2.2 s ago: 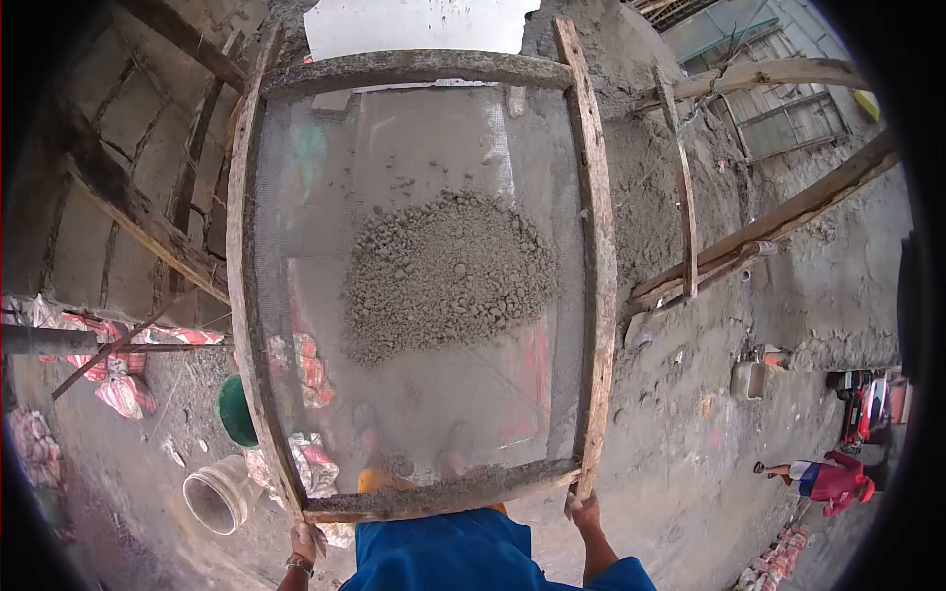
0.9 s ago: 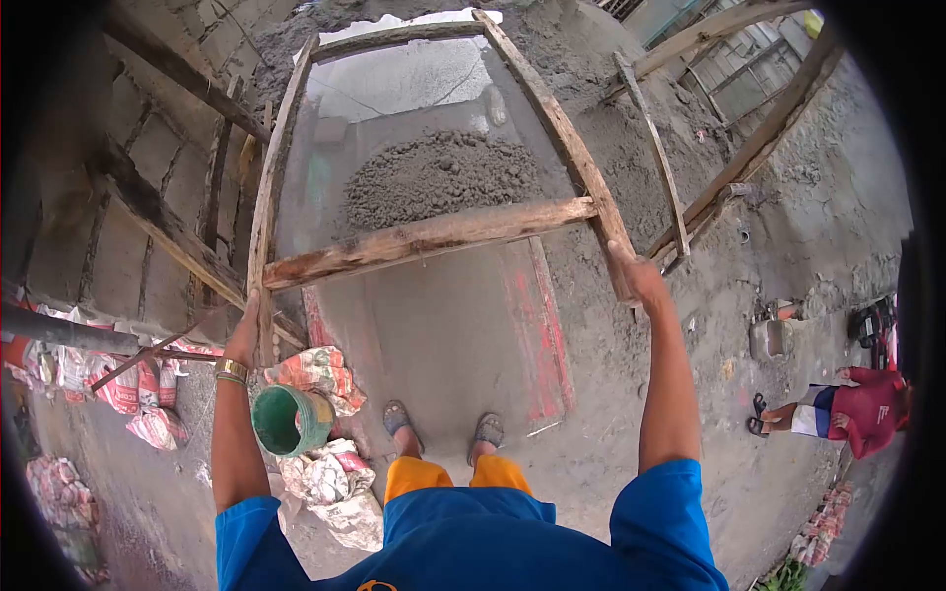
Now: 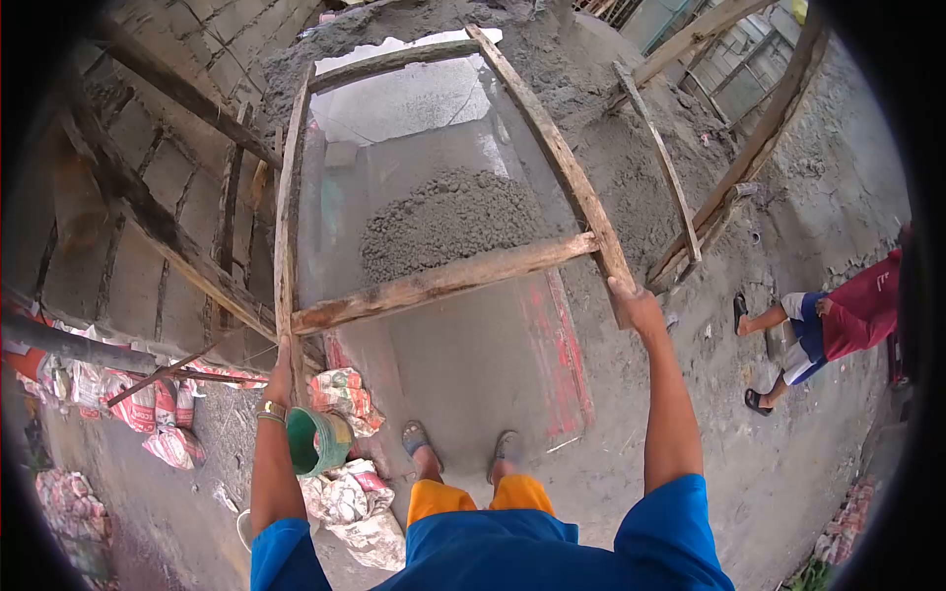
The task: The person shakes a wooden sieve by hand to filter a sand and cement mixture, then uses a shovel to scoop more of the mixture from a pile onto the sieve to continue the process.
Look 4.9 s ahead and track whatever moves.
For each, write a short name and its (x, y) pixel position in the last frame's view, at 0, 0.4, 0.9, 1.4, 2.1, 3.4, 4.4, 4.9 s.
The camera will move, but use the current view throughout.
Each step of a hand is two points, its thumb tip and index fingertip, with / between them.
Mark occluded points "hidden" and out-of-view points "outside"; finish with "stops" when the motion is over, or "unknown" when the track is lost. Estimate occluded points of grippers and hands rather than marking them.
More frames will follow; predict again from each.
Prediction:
wooden-framed mesh sieve: (426, 170) (436, 251) (430, 188) (433, 280) (410, 155) (434, 290) (442, 287) (411, 154)
left hand: (283, 333)/(306, 359) (316, 460)/(344, 469) (296, 357)/(317, 382) (329, 499)/(351, 508) (270, 323)/(290, 354) (340, 518)/(361, 527) (337, 514)/(357, 522) (264, 317)/(286, 344)
right hand: (613, 276)/(632, 295) (611, 427)/(616, 422) (618, 306)/(634, 319) (609, 449)/(614, 445) (613, 273)/(636, 288) (613, 460)/(613, 456) (612, 460)/(616, 454) (621, 249)/(637, 269)

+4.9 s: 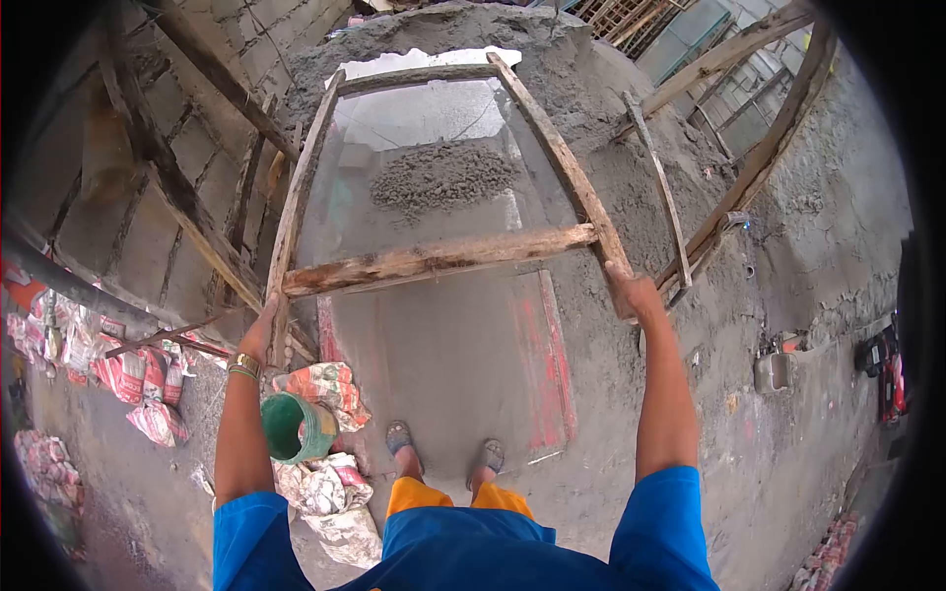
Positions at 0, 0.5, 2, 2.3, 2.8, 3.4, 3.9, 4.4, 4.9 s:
wooden-framed mesh sieve: (429, 155) (436, 286) (420, 186) (438, 297) (422, 159) (444, 291) (435, 206) (432, 265) (443, 271)
left hand: (275, 288)/(292, 317) (327, 492)/(344, 500) (269, 337)/(284, 369) (318, 510)/(335, 521) (278, 312)/(297, 341) (319, 499)/(337, 509) (294, 324)/(310, 355) (321, 454)/(343, 467) (332, 471)/(355, 485)
right hand: (609, 258)/(625, 281) (585, 463)/(591, 456) (616, 315)/(633, 332) (591, 477)/(593, 476) (602, 266)/(616, 285) (592, 474)/(597, 467) (605, 295)/(619, 310) (591, 409)/(599, 408) (604, 418)/(609, 415)

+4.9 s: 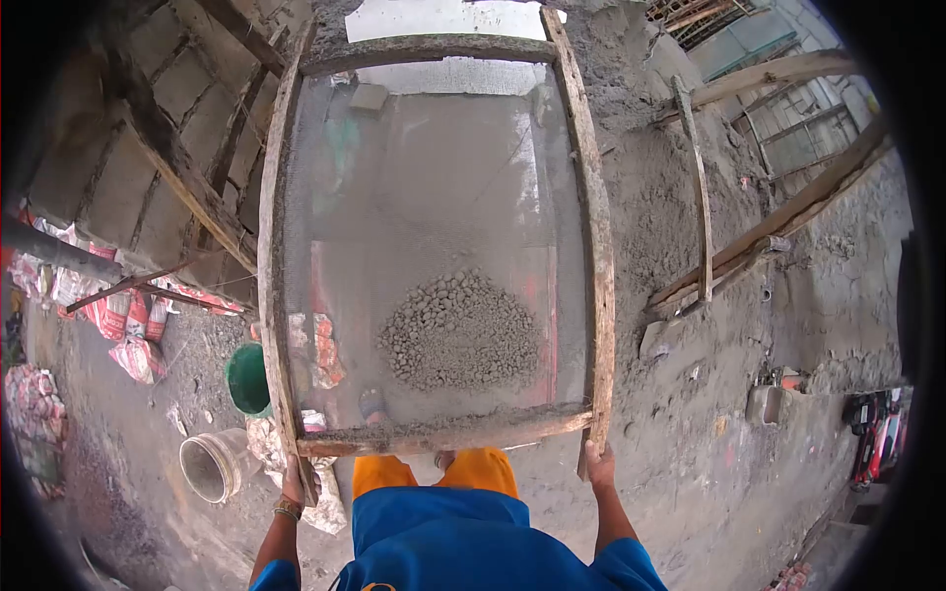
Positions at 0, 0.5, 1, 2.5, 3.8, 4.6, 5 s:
wooden-framed mesh sieve: (436, 236) (446, 212) outside (412, 159) (392, 149) (431, 167) (454, 168)
thin metal wire: hidden hidden hidden (295, 80) (295, 80) (295, 80) (320, 39)
left hand: (286, 445)/(309, 461) (288, 432)/(309, 449) (255, 41)/(262, 62) (240, 336)/(258, 360) (250, 362)/(271, 382) (264, 325)/(287, 352) (266, 292)/(288, 322)
right hand: (589, 434)/(595, 429) (610, 420)/(614, 416) (618, 44)/(627, 69) (572, 391)/(581, 394) (528, 274)/(571, 254) outside unknown

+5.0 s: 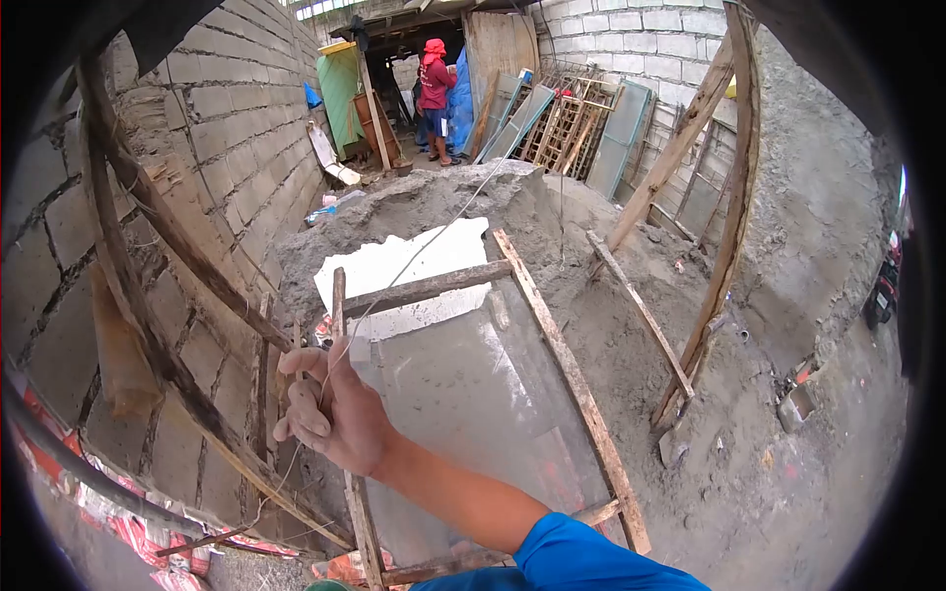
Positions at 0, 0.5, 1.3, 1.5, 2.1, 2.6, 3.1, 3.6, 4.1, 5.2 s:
wooden-framed mesh sieve: (466, 421) (477, 431) (448, 444) (457, 441) (464, 435) (450, 433) (520, 422) (465, 404) (470, 386) (342, 453)
D-handle shovel: (695, 387) (695, 387) (695, 387) (695, 387) (695, 387) (695, 387) (695, 387) (695, 387) (701, 392) (739, 395)
thin metal wire: (340, 352) (428, 377) (564, 423) (540, 433) (494, 422) (440, 407) (440, 407) (440, 407) (440, 407) hidden
left hand: (357, 543)/(378, 560) (395, 539)/(415, 555) (366, 567)/(390, 583) (364, 559)/(389, 574) (367, 550)/(387, 566) (341, 554)/(330, 554) (631, 519)/(619, 503) (631, 513)/(630, 502) (624, 500)/(615, 493) (719, 394)/(720, 423)
right hand: (346, 347)/(289, 365) (502, 475)/(498, 472) (547, 459)/(539, 464) (527, 469)/(521, 475) (498, 470)/(495, 468) (583, 508)/(594, 481) (629, 500)/(624, 478) (718, 342)/(714, 320) (728, 347)/(725, 338) (790, 328)/(789, 332)

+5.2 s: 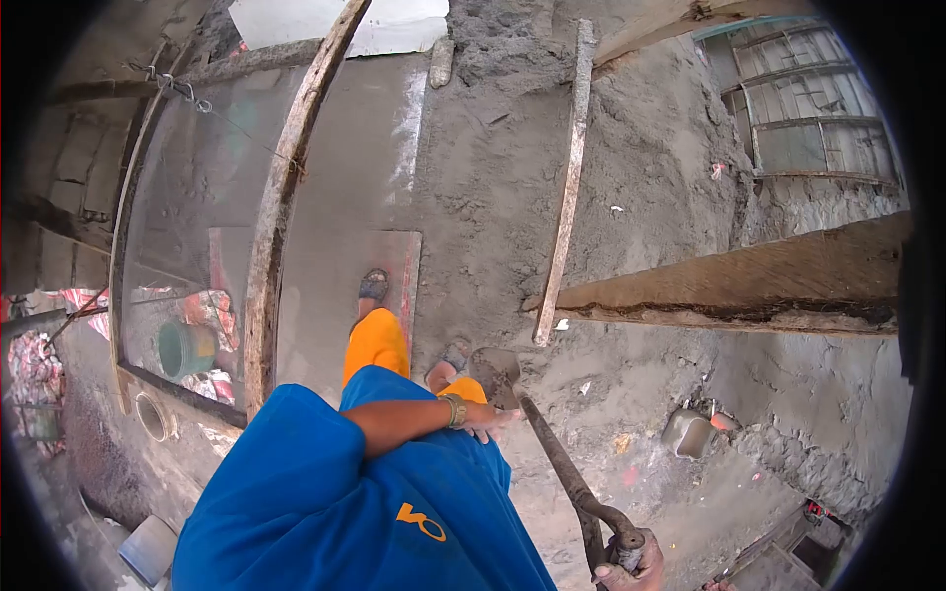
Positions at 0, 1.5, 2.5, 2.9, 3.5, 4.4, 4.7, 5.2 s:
D-handle shovel: (547, 440) (368, 224) (371, 204) (368, 173) (357, 150) (370, 205) (377, 190) (469, 150)
left hand: (520, 411)/(504, 431) (353, 165)/(346, 171) (357, 143)/(353, 147) (362, 118)/(358, 122) (362, 94)/(358, 96) (372, 154)/(370, 158) (378, 128)/(375, 131) (453, 96)/(449, 94)
right hand: (597, 566)/(615, 545) (451, 159)/(433, 167) (437, 141)/(424, 146) (420, 109)/(409, 116) (382, 110)/(383, 114) (406, 191)/(407, 197) (400, 171)/(398, 175) (419, 223)/(412, 232)

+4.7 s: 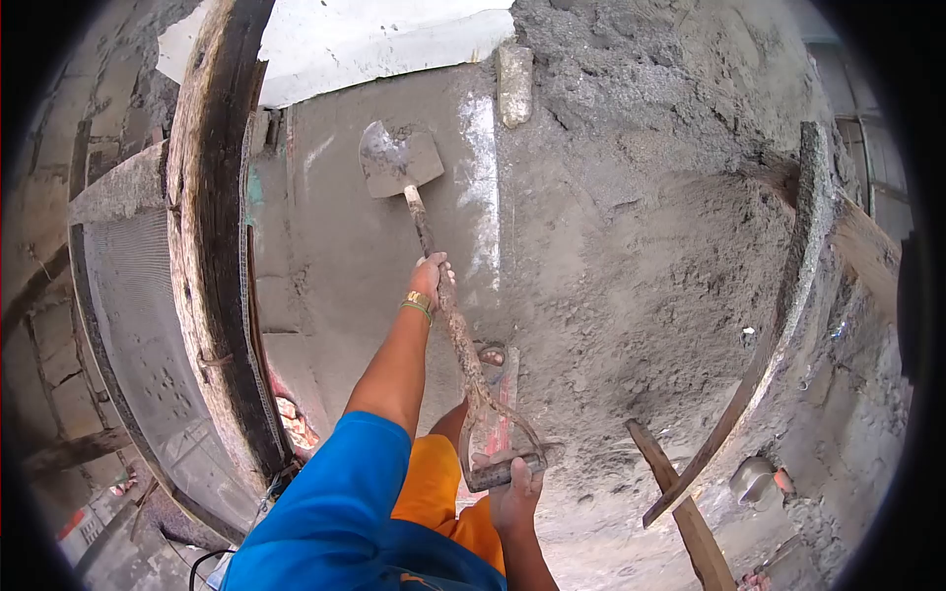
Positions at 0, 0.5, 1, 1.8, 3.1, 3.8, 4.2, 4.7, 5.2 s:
wooden-framed mesh sieve: (155, 332) (155, 332) (155, 332) (155, 332) outside outside outside outside outside
D-handle shovel: (451, 310) (621, 332) (584, 571) outside outside outside outside stops
left hand: (444, 252)/(441, 257) (636, 374)/(617, 326) (602, 528)/(602, 529) outside/(571, 580) outside outside outside outside outside
right hand: (521, 457)/(515, 450) outside/(549, 584) outside outside outside outside stops

